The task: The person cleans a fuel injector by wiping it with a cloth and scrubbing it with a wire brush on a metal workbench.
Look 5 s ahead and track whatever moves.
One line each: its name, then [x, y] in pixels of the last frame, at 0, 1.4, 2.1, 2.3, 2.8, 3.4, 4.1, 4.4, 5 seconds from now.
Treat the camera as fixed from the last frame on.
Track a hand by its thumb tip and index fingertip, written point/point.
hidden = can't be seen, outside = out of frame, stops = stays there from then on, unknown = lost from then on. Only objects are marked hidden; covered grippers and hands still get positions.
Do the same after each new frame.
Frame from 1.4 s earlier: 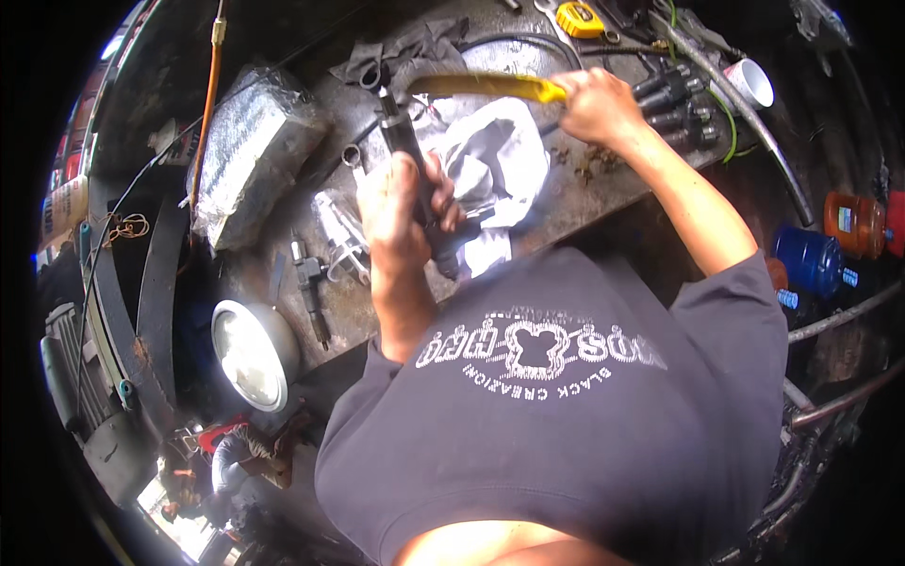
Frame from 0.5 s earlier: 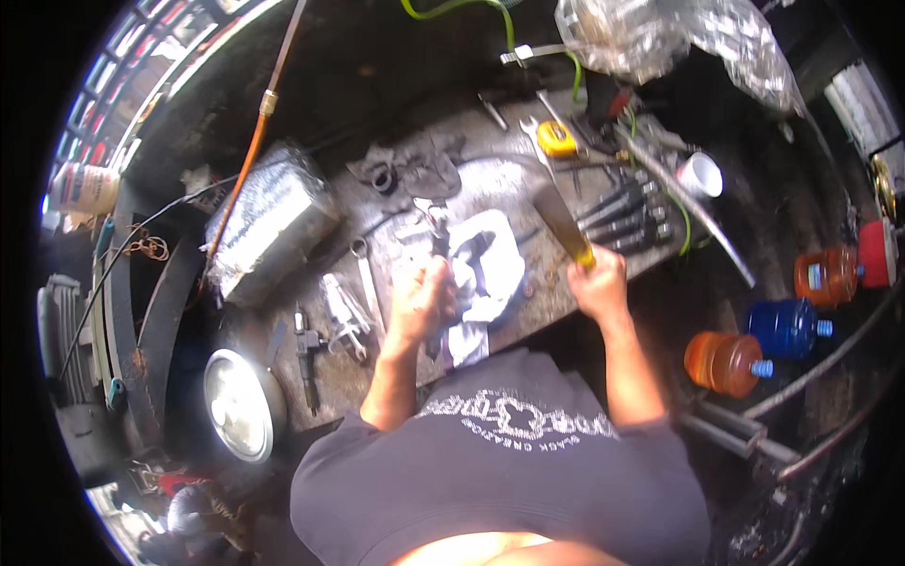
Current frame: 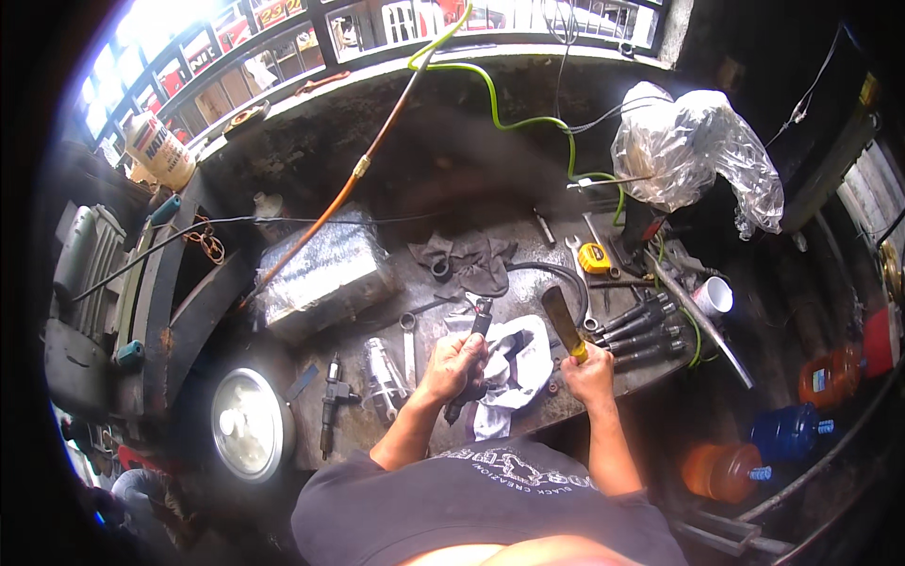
black fuel injector: [468, 357] [457, 354] [462, 338] [462, 345] [472, 370] [473, 360] [465, 356] [453, 345] [457, 353]
yellow-handled wire brush: [568, 333] [530, 302] [546, 303] [563, 311] [509, 311] [499, 298] [502, 300] [525, 272] [544, 300]
left hand: [478, 336]/[485, 357] [461, 322]/[471, 343] [437, 297]/[465, 313] [430, 302]/[465, 316] [476, 331]/[486, 354] [472, 324]/[483, 347] [468, 325]/[477, 346] [449, 321]/[463, 342] [455, 329]/[467, 350]
right hand: [572, 359]/[572, 354] [557, 321]/[555, 315] [521, 343]/[532, 349] [529, 347]/[535, 352] [541, 322]/[545, 318] [534, 316]/[536, 312] [547, 317]/[545, 314] [553, 306]/[554, 302] [567, 315]/[568, 311]

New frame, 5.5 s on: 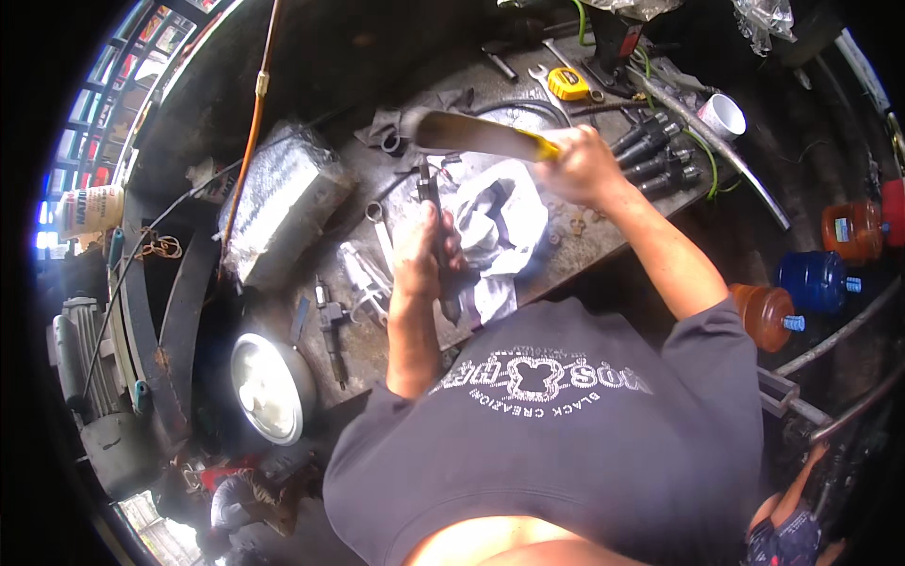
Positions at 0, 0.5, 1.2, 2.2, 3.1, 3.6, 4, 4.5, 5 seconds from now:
yellow-handled wire brush: [502, 140] [476, 170] [475, 136] [499, 123] [515, 150] [517, 117] [500, 126] [462, 142] [490, 165]
left hand: [429, 207]/[449, 227] [437, 201]/[462, 222] [426, 191]/[447, 215] [423, 191]/[445, 216] [425, 193]/[447, 216] [430, 191]/[448, 220] [422, 189]/[441, 214] [435, 194]/[454, 220] [433, 190]/[450, 217]
right hand: [545, 161]/[548, 158] [534, 165]/[537, 166] [528, 160]/[532, 160] [536, 148]/[539, 145] [537, 161]/[538, 157] [545, 141]/[547, 142] [545, 152]/[543, 150] [530, 158]/[531, 157] [532, 172]/[529, 166]

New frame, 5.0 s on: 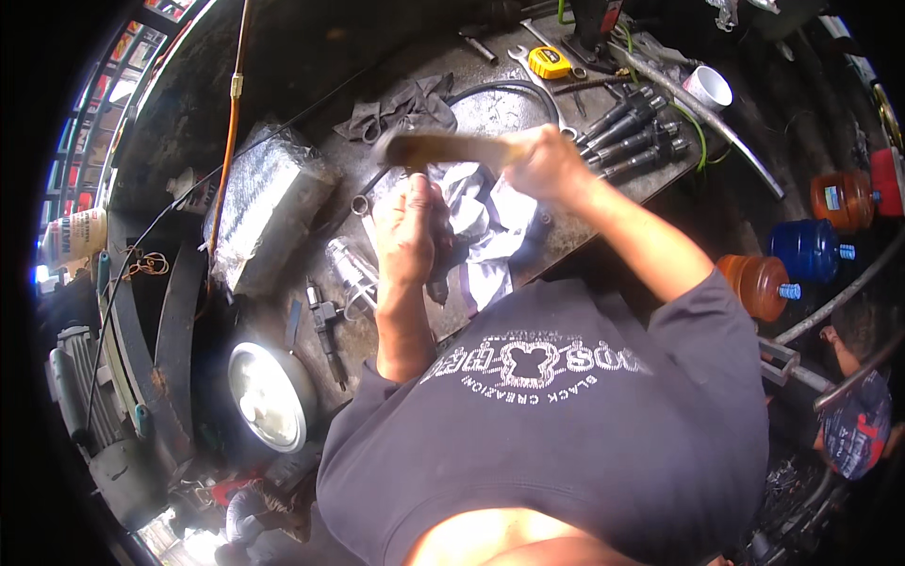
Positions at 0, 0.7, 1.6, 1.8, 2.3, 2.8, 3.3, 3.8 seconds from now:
black fuel injector: [428, 225] [429, 218] [433, 222] [422, 220] [429, 227] [437, 223] [419, 211] [429, 187]
yellow-handled wire brush: [474, 149] [479, 118] [483, 149] [492, 113] [465, 149] [490, 149] [499, 121] [526, 139]
left hand: [417, 178]/[436, 205] [422, 185]/[438, 210] [423, 177]/[442, 205] [414, 182]/[433, 209] [430, 177]/[445, 205] [411, 184]/[428, 205] [407, 181]/[428, 201] [373, 164]/[417, 156]
right hand: [518, 152]/[514, 147] [523, 147]/[522, 141] [512, 155]/[509, 145] [527, 138]/[526, 135] [503, 150]/[498, 145] [532, 166]/[518, 159] [542, 136]/[535, 128] [492, 184]/[505, 181]

